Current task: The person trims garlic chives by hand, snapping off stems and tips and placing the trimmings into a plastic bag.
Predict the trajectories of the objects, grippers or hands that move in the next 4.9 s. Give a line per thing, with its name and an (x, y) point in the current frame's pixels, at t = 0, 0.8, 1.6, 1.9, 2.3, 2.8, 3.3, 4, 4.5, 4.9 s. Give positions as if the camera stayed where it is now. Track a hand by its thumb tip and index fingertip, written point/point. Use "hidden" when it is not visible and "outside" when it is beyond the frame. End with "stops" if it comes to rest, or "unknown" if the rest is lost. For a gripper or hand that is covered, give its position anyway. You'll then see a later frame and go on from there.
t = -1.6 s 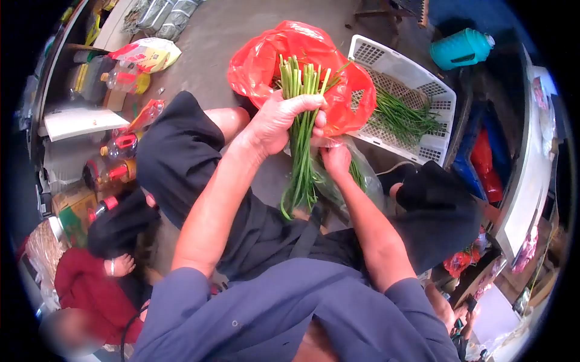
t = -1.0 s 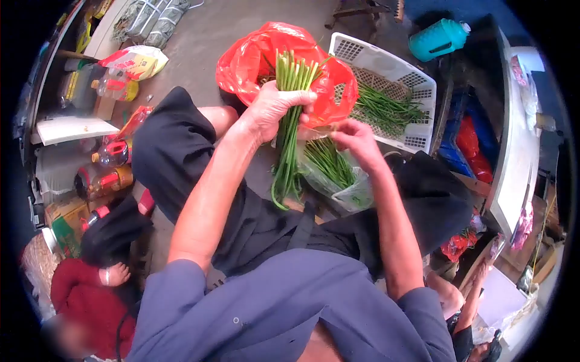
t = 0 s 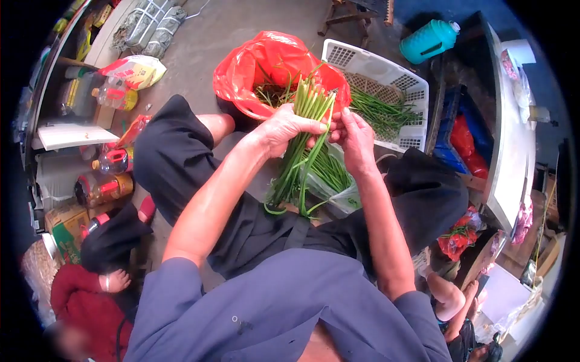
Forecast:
bunch of garlic chives: (299, 140) (298, 143) (283, 122) (281, 117) (283, 119) (291, 139) (298, 144) stops
single garlic chive stalk: hidden hidden hidden hidden (315, 169) (324, 153) (323, 165) (309, 170) stops
left hand: (325, 128)/(332, 113) (326, 129)/(325, 122) (297, 94)/(303, 96) (296, 89)/(301, 90) (304, 91)/(300, 96) (321, 122)/(320, 118) (329, 132)/(329, 123) (327, 133)/(324, 125) (326, 138)/(324, 128) (324, 140)/(322, 131)
right hand: (345, 110)/(334, 116) (330, 103)/(326, 119) (314, 158)/(317, 155) (303, 157)/(305, 151) (313, 157)/(316, 154) (338, 120)/(336, 123) (332, 111)/(329, 117) (336, 123)/(329, 127) (329, 127)/(328, 133) (340, 123)/(335, 129)

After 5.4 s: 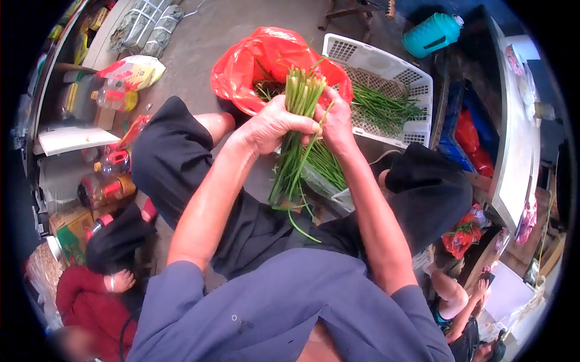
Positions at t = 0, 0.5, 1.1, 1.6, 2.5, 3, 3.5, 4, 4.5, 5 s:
bunch of garlic chives: (294, 136) (279, 120) (280, 115) (283, 119) (288, 139) (299, 144) (301, 142) (295, 137) (288, 134) (276, 126)
single garlic chive stalk: hidden hidden hidden hidden (323, 150) (313, 158) (306, 169) (301, 168) (294, 165) (288, 159)
left hand: (319, 128)/(321, 117) (290, 101)/(289, 95) (299, 101)/(301, 93) (303, 102)/(305, 97) (321, 127)/(321, 122) (329, 131)/(329, 123) (328, 128)/(329, 122) (324, 124)/(321, 115) (315, 124)/(312, 114) (300, 112)/(296, 108)
right hand: (309, 99)/(309, 98) (319, 151)/(320, 157) (303, 159)/(304, 154) (302, 159)/(303, 155) (335, 121)/(334, 123) (339, 110)/(333, 116) (338, 109)/(330, 115) (329, 116)/(322, 121) (331, 105)/(328, 113) (329, 78)/(327, 79)

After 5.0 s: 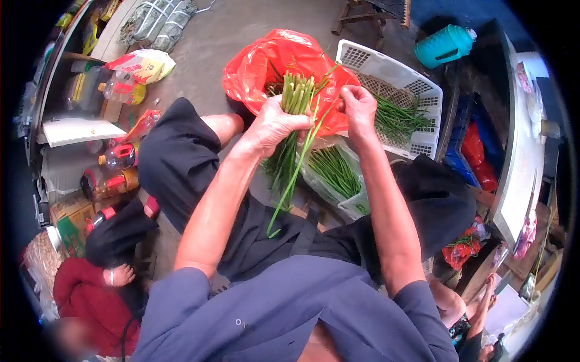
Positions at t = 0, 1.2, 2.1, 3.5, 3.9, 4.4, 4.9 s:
bunch of garlic chives: (289, 134) (297, 134) (297, 136) (290, 125) (294, 124) (297, 128) (309, 150)
single garlic chive stalk: hidden hidden hidden hidden hidden (337, 166) (326, 160)
left hand: (315, 122)/(310, 117) (323, 119)/(316, 113) (322, 122)/(316, 116) (303, 99)/(303, 93) (315, 103)/(310, 99) (321, 106)/(315, 105) (340, 142)/(340, 134)
right hand: (343, 86)/(341, 87) (327, 105)/(320, 112) (323, 109)/(318, 117) (323, 164)/(324, 165) (322, 146)/(326, 143) (336, 151)/(338, 150) (350, 121)/(344, 129)

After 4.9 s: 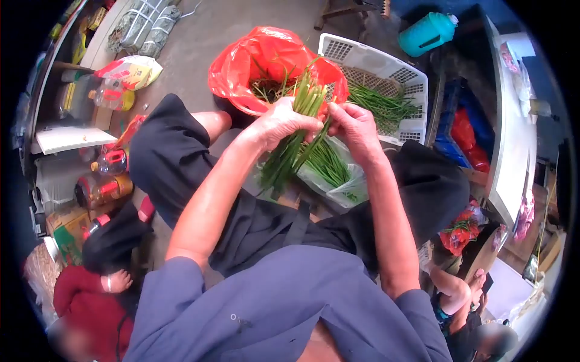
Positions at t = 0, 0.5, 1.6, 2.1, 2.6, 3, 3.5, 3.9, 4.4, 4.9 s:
bunch of garlic chives: (293, 137) (293, 137) (275, 120) (279, 122) (281, 123) (282, 124) (283, 124) (281, 118) (271, 115) (272, 111)
single garlic chive stalk: (312, 147) (300, 154) (280, 142) (281, 141) (282, 153) (287, 155) (280, 150) hidden hidden hidden
left hand: (323, 126)/(323, 118) (320, 125)/(321, 113) (294, 103)/(293, 96) (303, 106)/(303, 100) (301, 103)/(305, 103) (308, 108)/(307, 104) (302, 107)/(302, 108) (296, 94)/(297, 95) (283, 81)/(281, 81) (282, 80)/(281, 80)
right hand: (332, 106)/(327, 115) (331, 109)/(323, 116) (316, 78)/(307, 85) (308, 93)/(302, 102) (311, 95)/(305, 107) (313, 97)/(312, 106) (320, 91)/(316, 100) (308, 100)/(308, 95) (309, 150)/(311, 149) (308, 151)/(309, 148)

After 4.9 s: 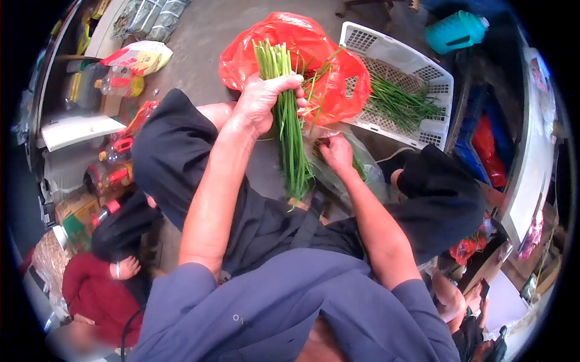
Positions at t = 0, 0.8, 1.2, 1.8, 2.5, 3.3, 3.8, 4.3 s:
bunch of garlic chives: (286, 113) (293, 126) (307, 144) (304, 137) (287, 127) stops
single garlic chive stalk: hidden (339, 158) (330, 146) (321, 145) (300, 135) (294, 140) (283, 155) (280, 155)
left hand: (299, 78)/(297, 78) (318, 99)/(313, 97) (340, 133)/(344, 121) (334, 123)/(332, 108) (316, 113)/(314, 101) (308, 101)/(303, 98) (312, 103)/(312, 97) (311, 103)/(313, 99)
right hand: (324, 147)/(325, 144) (342, 138)/(344, 137) (355, 109)/(348, 111) (343, 114)/(337, 113) (330, 97)/(328, 100) (322, 80)/(313, 87) (317, 88)/(308, 93) (322, 91)/(312, 97)

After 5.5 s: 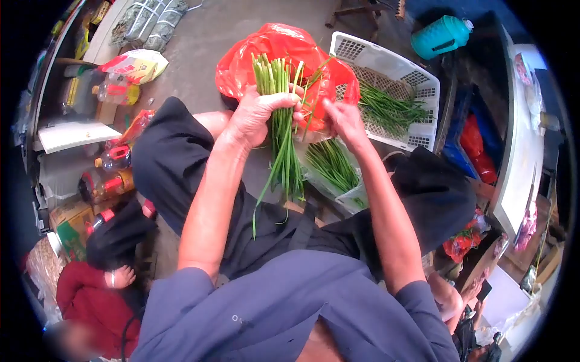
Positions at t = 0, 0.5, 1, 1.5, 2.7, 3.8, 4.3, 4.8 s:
bunch of garlic chives: (281, 123) (285, 125) (285, 124) (285, 125) (299, 139) (281, 127) stops
single garlic chive stalk: hidden hidden hidden (323, 166) (325, 153) (291, 131) stops
left hand: (296, 97)/(299, 91) (302, 99)/(301, 97) (303, 98)/(302, 96) (305, 95)/(300, 95) (325, 126)/(324, 115) (298, 103)/(298, 97) (300, 105)/(300, 99) (296, 101)/(299, 96)
right hand: (327, 99)/(329, 116) (321, 155)/(323, 152) (309, 155)/(312, 151) (319, 155)/(322, 153) (332, 120)/(326, 121) (317, 77)/(313, 79) (311, 96)/(309, 102) (312, 78)/(309, 81)

